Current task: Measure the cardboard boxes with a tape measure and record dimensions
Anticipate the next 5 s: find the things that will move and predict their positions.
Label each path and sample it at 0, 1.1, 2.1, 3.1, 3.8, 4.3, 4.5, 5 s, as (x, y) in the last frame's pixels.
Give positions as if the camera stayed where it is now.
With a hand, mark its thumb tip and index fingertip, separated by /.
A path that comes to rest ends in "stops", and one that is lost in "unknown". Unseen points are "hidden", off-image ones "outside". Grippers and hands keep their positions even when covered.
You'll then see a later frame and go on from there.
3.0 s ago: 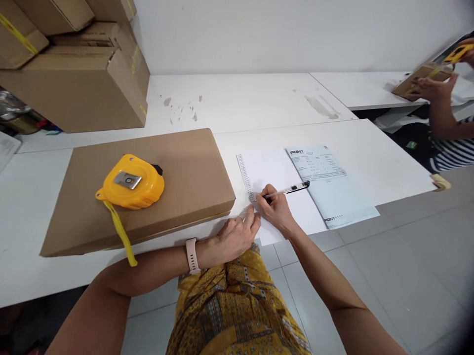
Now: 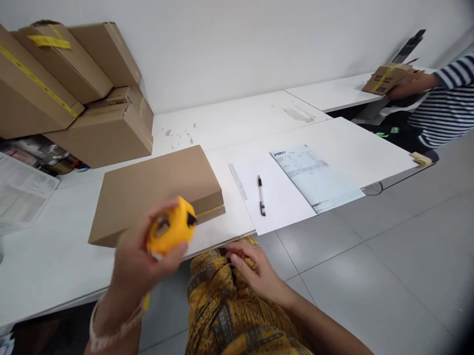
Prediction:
yellow tape measure: (173, 227) hidden (78, 210) (193, 277) (203, 273) (195, 278) (115, 345) (71, 301)
flat cardboard box with yellow tape: (156, 194) (156, 194) (156, 194) (156, 194) (156, 194) (156, 194) (156, 194) (170, 207)
right hand: (235, 255)/(223, 247) (210, 156)/(219, 160) (196, 162)/(204, 164) (154, 154)/(159, 157) (152, 160)/(172, 160) unknown

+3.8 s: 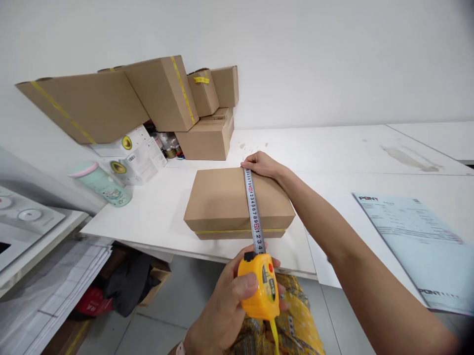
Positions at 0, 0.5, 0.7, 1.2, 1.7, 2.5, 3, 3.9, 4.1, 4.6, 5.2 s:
yellow tape measure: (259, 285) (252, 286) (178, 297) (166, 246) (246, 286) (247, 299) (246, 298) (241, 328) (251, 334) (265, 338) (273, 349)
flat cardboard box with yellow tape: (239, 202) (239, 202) (239, 202) (246, 209) (248, 188) (246, 187) (246, 187) (241, 211) (241, 200) (244, 194) (244, 194)
left hand: (255, 276)/(265, 252) (243, 291)/(253, 258) (181, 315)/(183, 255) (170, 249)/(178, 219) (255, 314)/(252, 253) (253, 316)/(258, 265) (253, 317)/(259, 266) outside/(254, 288) outside/(266, 296) outside/(280, 312) outside/(288, 319)

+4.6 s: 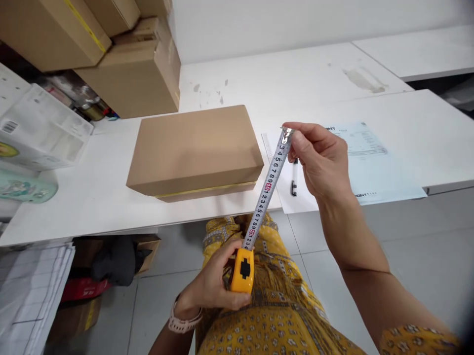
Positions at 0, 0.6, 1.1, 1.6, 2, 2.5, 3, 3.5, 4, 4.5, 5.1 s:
yellow tape measure: (243, 271) (251, 274) (249, 256) (151, 149) (171, 150) (162, 149) stops
black and clear pen: (295, 175) (295, 175) (295, 175) (295, 176) (330, 170) (321, 171) (314, 165) stops
left hand: (251, 301)/(253, 250) (255, 301)/(260, 251) (259, 273)/(231, 213) (184, 159)/(139, 101) (189, 152)/(168, 116) (279, 216)/(286, 192) (277, 201)/(285, 190) stops
right hand: (297, 129)/(281, 128) (323, 150)/(323, 144) (274, 215)/(262, 210) (296, 166)/(293, 159) (317, 160)/(314, 153) (287, 159)/(282, 168) (282, 165)/(288, 171) (282, 169)/(289, 175) stops

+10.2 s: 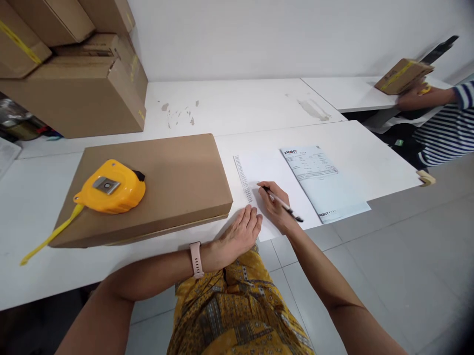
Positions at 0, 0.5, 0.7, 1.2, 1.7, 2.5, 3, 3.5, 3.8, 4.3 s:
yellow tape measure: (113, 187) (118, 188) (115, 184) (199, 302) outside (25, 199) outside (178, 306) (179, 319) outside
left hand: (252, 230)/(260, 216) (148, 206)/(109, 172) (142, 194)/(107, 165) (199, 335)/(215, 281) outside outside/(31, 184) outside/(5, 239) (133, 342)/(172, 270) outside/(175, 277) outside
right hand: (263, 190)/(259, 188) (284, 199)/(269, 187) (266, 239)/(251, 232) (242, 310)/(225, 292) (236, 159)/(246, 177) (207, 166)/(213, 184) (210, 154)/(219, 169) (162, 141)/(170, 147) (160, 143)/(172, 151) (220, 152)/(212, 155)

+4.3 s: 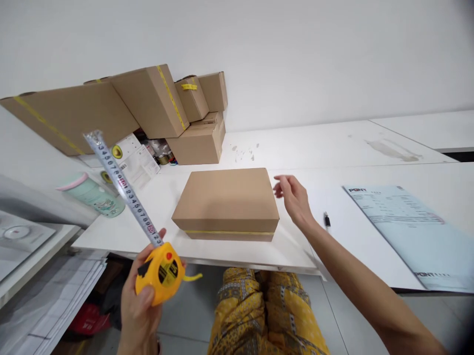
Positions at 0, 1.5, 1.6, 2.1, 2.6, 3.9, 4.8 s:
yellow tape measure: (161, 274) (256, 284) (257, 285) (253, 283) (254, 324) (288, 342) (229, 229)
flat cardboard box with yellow tape: (227, 203) (227, 186) (227, 186) (227, 185) (223, 209) (233, 198) (233, 198)
black and clear pen: (327, 223) (327, 223) (327, 223) (327, 223) (327, 223) (327, 223) (340, 232)
left hand: (161, 282)/(161, 248) (257, 285)/(254, 254) (258, 284)/(254, 253) (255, 285)/(252, 253) (254, 351)/(256, 281) outside/(270, 278) unknown
right hand: (281, 177)/(273, 180) (252, 154)/(236, 153) (252, 155)/(236, 154) (252, 155)/(238, 154) (243, 185)/(249, 176) (342, 296)/(353, 269) (343, 222)/(330, 216)

